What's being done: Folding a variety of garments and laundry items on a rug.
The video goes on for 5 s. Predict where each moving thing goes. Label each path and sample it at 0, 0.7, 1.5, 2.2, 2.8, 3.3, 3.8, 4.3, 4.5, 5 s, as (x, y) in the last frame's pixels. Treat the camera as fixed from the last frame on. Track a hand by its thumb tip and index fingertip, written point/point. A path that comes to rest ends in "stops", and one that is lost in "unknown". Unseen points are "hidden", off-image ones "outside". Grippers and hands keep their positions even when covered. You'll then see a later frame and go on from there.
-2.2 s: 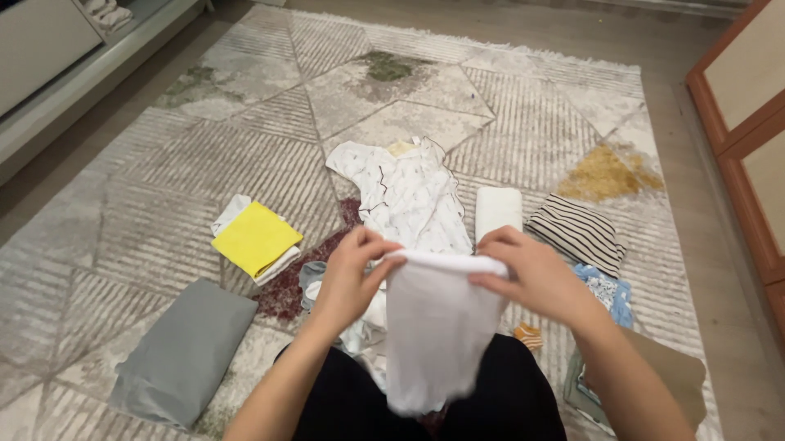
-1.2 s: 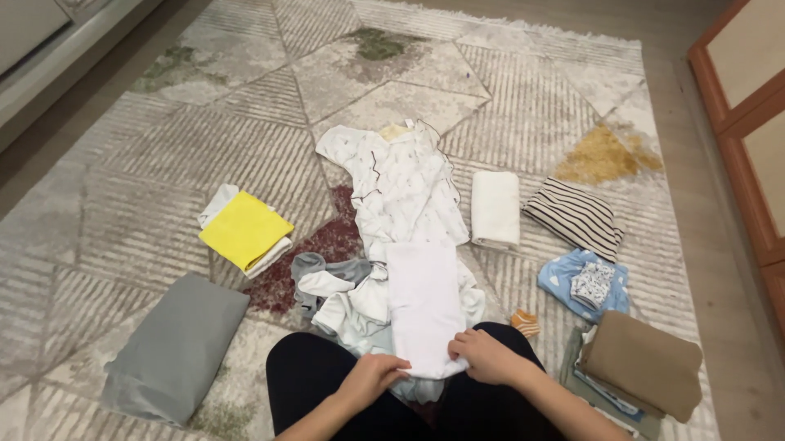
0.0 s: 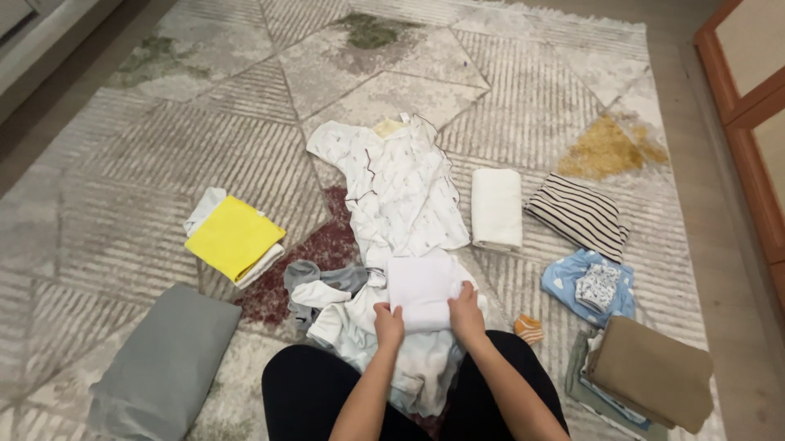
plain pale lilac-white cloth: (426, 292) (417, 333) (522, 272) (583, 198) stops
white printed shirt with dark trim: (397, 186) (397, 186) (397, 186) (397, 186) (408, 187) (414, 246) (409, 278) (410, 292) (409, 299) (419, 330)
left hand: (399, 307)/(387, 307) (375, 314)/(377, 317) (434, 308)/(437, 319) (440, 303)/(444, 321) (411, 256)/(411, 252) (414, 326)/(407, 334) (433, 332)/(411, 312) (415, 354)/(417, 353) (421, 363)/(402, 347) (390, 321)/(393, 320)
right hand: (449, 303)/(464, 283) (412, 335)/(407, 323) (553, 259)/(528, 258) (530, 249)/(537, 236) (440, 297)/(439, 283) (450, 280)/(441, 277) (405, 373)/(410, 359) (445, 340)/(439, 357) (440, 352)/(434, 343) (480, 352)/(467, 336)

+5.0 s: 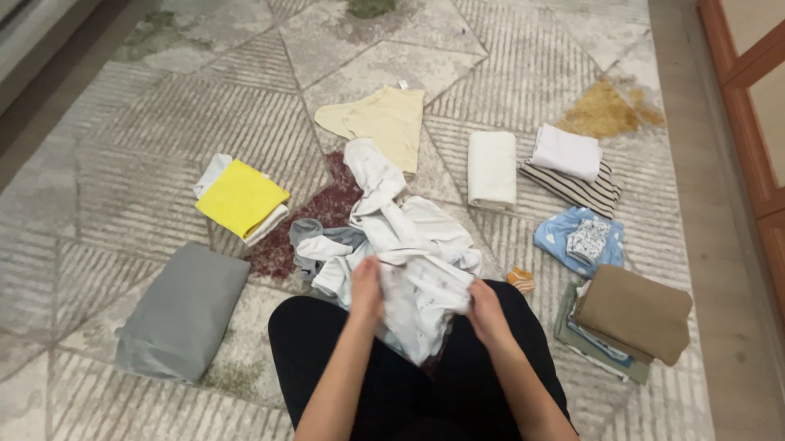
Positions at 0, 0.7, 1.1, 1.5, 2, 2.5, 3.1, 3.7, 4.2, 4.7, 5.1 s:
white printed shirt with dark trim: (407, 263) (501, 295) (492, 250) (472, 233) (428, 239) (428, 240) (433, 229) (431, 212) (399, 246) (437, 242) (417, 246)
left hand: (383, 261)/(386, 262) (481, 402)/(485, 401) (516, 327)/(489, 254) (465, 265)/(466, 255) (427, 226)/(405, 176) (404, 219)/(409, 201) (381, 207)/(379, 199) (368, 200)/(370, 202) (367, 166)/(365, 169) (447, 237)/(421, 220) (406, 220)/(407, 219)
right hand: (464, 286)/(453, 272) (418, 247)/(411, 240) (419, 217)/(413, 216) (418, 198)/(414, 198) (405, 217)/(400, 211) (417, 223)/(410, 211) (463, 209)/(445, 184) (570, 112)/(569, 99) (418, 227)/(414, 209) (433, 186)/(421, 190) (447, 198)/(442, 193)

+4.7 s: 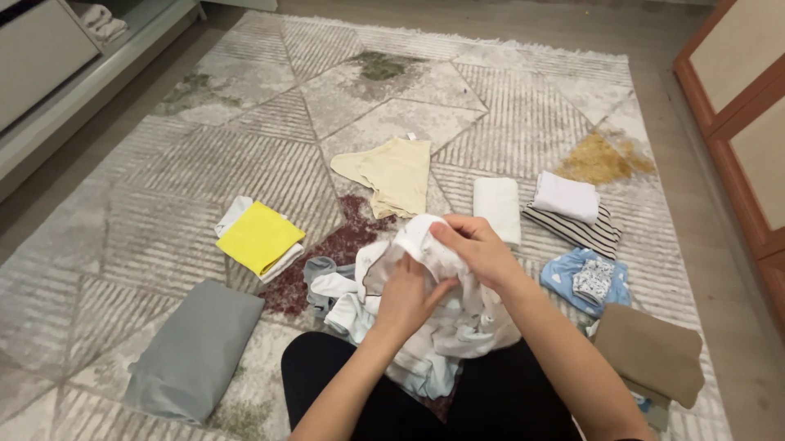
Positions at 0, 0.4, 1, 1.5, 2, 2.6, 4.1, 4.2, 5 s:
white printed shirt with dark trim: (442, 284) (423, 287) (420, 300) (443, 288) (430, 298) (420, 278) (426, 289) (430, 290) (498, 287)
left hand: (450, 276)/(426, 261) (412, 261)/(413, 260) (420, 259)/(428, 254) (455, 336)/(481, 328) (425, 313)/(424, 278) (398, 278)/(390, 253) (390, 253)/(388, 242) (366, 236)/(364, 235) (436, 300)/(428, 280)
right hand: (436, 229)/(425, 233) (449, 240)/(444, 235) (420, 277)/(413, 262) (424, 283)/(416, 266) (433, 288)/(424, 274) (496, 230)/(494, 207) (463, 241)/(462, 233) (471, 244)/(469, 232) (533, 190)/(529, 180)

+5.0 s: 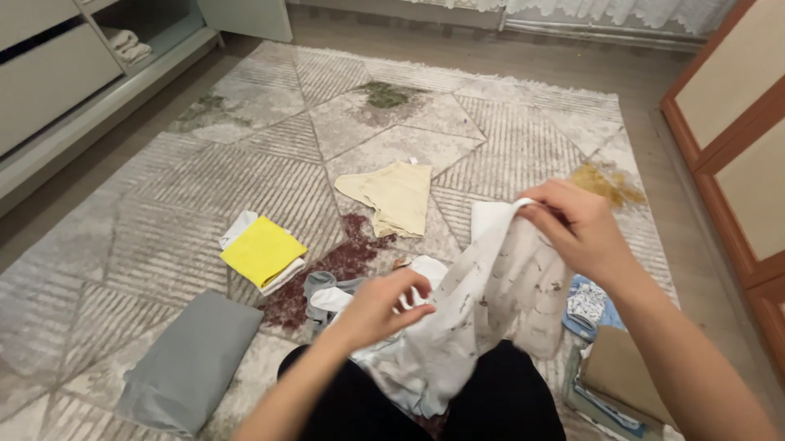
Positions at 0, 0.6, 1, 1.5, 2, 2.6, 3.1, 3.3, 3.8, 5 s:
white printed shirt with dark trim: (491, 300) (515, 286) (515, 287) (525, 299) (457, 294) (455, 284) (445, 258) (429, 271) (461, 277) (456, 267)
left hand: (432, 312)/(425, 294) (477, 322)/(467, 288) (457, 307)/(459, 290) (469, 297)/(471, 288) (390, 210)/(396, 203) (380, 231)/(447, 221) (396, 178)/(391, 153) (388, 198)/(382, 149) (354, 203)/(358, 208) (467, 187)/(465, 152)
right hand: (525, 211)/(521, 202) (537, 202)/(539, 191) (534, 207)/(537, 196) (547, 224)/(551, 211) (562, 233)/(561, 225) (577, 192)/(572, 186) (595, 166)/(586, 152) (563, 182)/(564, 174) (602, 222)/(602, 233) (477, 193)/(464, 169)

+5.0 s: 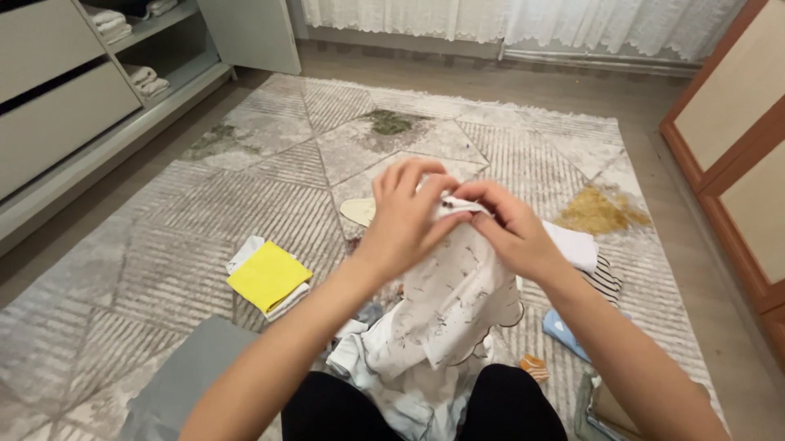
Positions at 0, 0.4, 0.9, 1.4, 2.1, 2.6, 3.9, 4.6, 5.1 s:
white printed shirt with dark trim: (451, 288) (431, 293) (408, 283) (375, 274) (367, 295) (360, 295) (394, 185) (426, 350) (414, 351)
left hand: (460, 212)/(456, 179) (476, 188)/(453, 158) (441, 185)/(415, 159) (361, 157)/(332, 129) (346, 187)/(304, 148) (358, 200)/(318, 159) (327, 61)/(324, 56) outside/(423, 439) outside
right hand: (471, 217)/(458, 194) (474, 261)/(464, 237) (466, 306)/(458, 295) (447, 383)/(449, 335) (447, 319)/(451, 307) (413, 328)/(405, 291) (510, 141)/(510, 144) (537, 325)/(526, 335) (406, 354)/(399, 342)

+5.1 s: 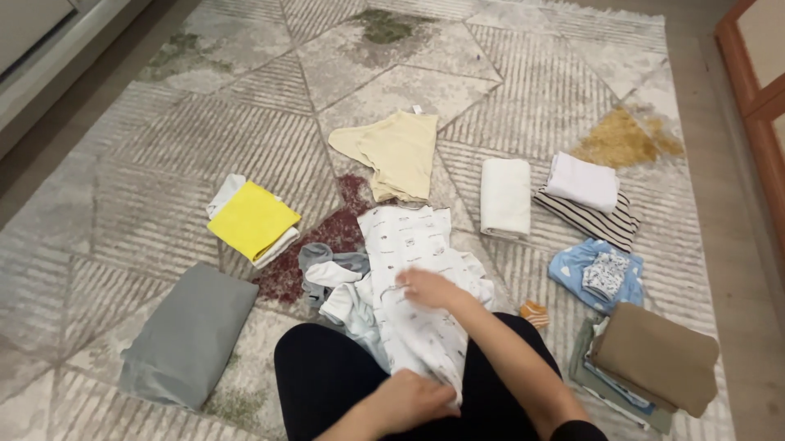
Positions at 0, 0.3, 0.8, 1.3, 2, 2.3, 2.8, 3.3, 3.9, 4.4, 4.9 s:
white printed shirt with dark trim: (415, 294) (405, 269) (408, 258) (424, 230) (419, 200) (421, 302) (423, 288) (418, 280) (416, 284) (422, 265) (605, 179)
left hand: (454, 417)/(438, 402) (408, 257)/(395, 242) (395, 301)/(368, 277) (360, 235)/(376, 206) (368, 236)/(372, 207) (379, 350)/(388, 339) (384, 289)/(382, 280) (410, 279)/(412, 260) (411, 297)/(394, 274) (390, 263)/(399, 257) (498, 261)/(481, 241)
right hand: (407, 294)/(399, 281) (439, 276)/(433, 275) (448, 290)/(444, 262) (482, 242)/(470, 213) (490, 226)/(470, 200) (483, 341)/(461, 329) (455, 290)/(452, 280) (426, 280)/(421, 257) (414, 316)/(411, 275) (452, 276)/(441, 262) (620, 193)/(615, 185)

